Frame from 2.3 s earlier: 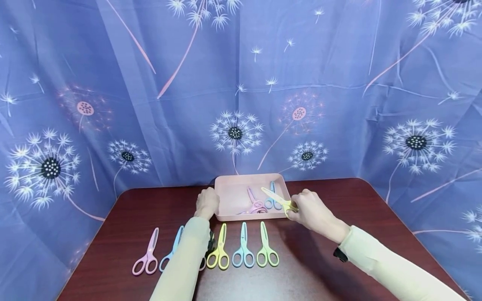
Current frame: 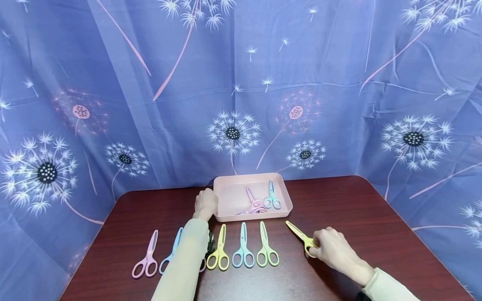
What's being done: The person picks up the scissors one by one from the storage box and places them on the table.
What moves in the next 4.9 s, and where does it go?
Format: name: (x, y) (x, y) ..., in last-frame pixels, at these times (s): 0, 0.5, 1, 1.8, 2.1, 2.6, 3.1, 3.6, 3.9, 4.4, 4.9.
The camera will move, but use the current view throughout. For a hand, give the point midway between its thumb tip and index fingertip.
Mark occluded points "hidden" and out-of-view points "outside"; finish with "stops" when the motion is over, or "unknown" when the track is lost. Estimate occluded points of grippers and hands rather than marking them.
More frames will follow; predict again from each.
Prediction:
yellow scissors: (304, 237) (302, 239) (293, 240) (288, 240) stops
right hand: (317, 250) (312, 253) (302, 254) (296, 253) (296, 253) (296, 248) (296, 236) (295, 208) (287, 196) (270, 203) (261, 209)

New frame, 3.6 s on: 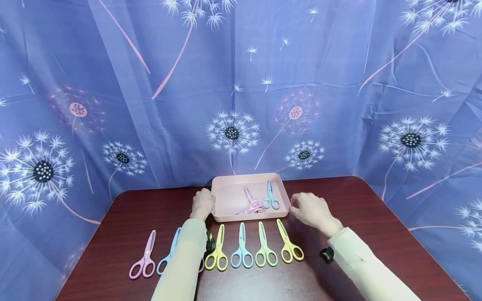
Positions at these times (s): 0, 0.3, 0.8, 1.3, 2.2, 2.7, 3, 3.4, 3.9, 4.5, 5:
pink scissors with purple blades: (249, 212) (249, 212) (249, 212) (249, 212) (247, 212) (244, 207) (247, 205) (259, 203) (272, 206) (293, 216) (308, 228)
right hand: (294, 208) (286, 196) (269, 204) (260, 209) (260, 210) (258, 207) (260, 205) (271, 202) (290, 208) (310, 221) (323, 235)

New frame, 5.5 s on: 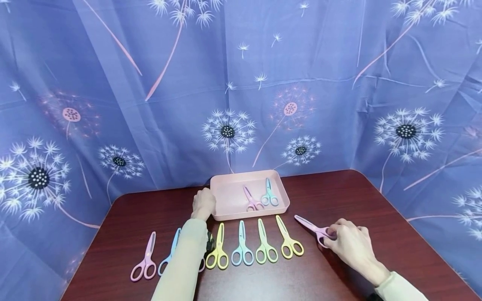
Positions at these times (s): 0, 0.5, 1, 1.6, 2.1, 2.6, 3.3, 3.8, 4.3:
right hand: (328, 238) (329, 248) (326, 247) (325, 247) (325, 240) (314, 220) (291, 202) (272, 201) (260, 203)

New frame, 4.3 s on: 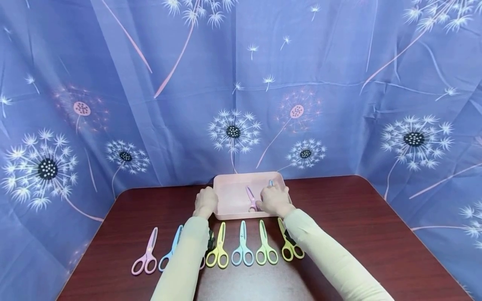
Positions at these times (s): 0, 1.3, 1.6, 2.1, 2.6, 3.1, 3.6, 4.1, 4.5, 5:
pink scissors: (253, 201) (249, 201) (245, 202) (242, 205) (246, 201) (257, 190) (264, 194) (282, 199) (299, 205) (327, 212)
right hand: (263, 204) (255, 208) (254, 209) (253, 210) (256, 205) (266, 196) (274, 201) (292, 206) (311, 214) (338, 224)

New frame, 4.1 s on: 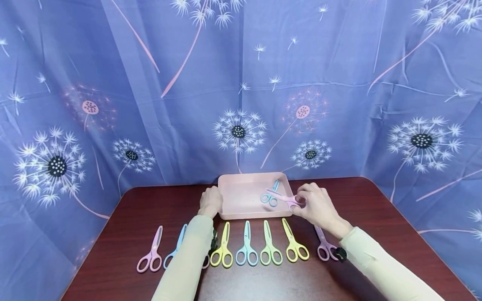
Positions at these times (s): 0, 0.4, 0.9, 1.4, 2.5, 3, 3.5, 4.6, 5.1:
pink scissors: (287, 199) (307, 206) (337, 213) (359, 229) (357, 241) stops
right hand: (297, 207) (316, 215) (344, 225) (364, 237) (365, 252) (365, 253) (360, 246) (324, 219) (306, 211)

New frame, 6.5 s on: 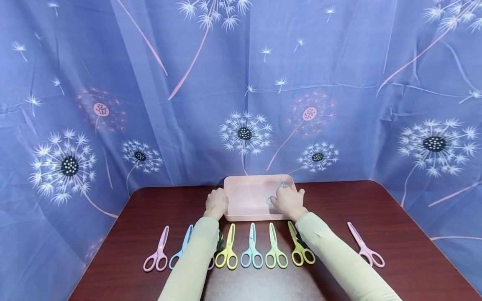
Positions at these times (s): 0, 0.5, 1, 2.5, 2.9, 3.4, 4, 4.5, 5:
light blue scissors: (275, 197) (275, 197) (274, 197) (268, 196) (270, 194) (279, 196) (311, 204) (341, 211) (372, 221)
right hand: (278, 199) (276, 196) (275, 194) (278, 202) (280, 199) (291, 202) (325, 211) (356, 221) (385, 233)

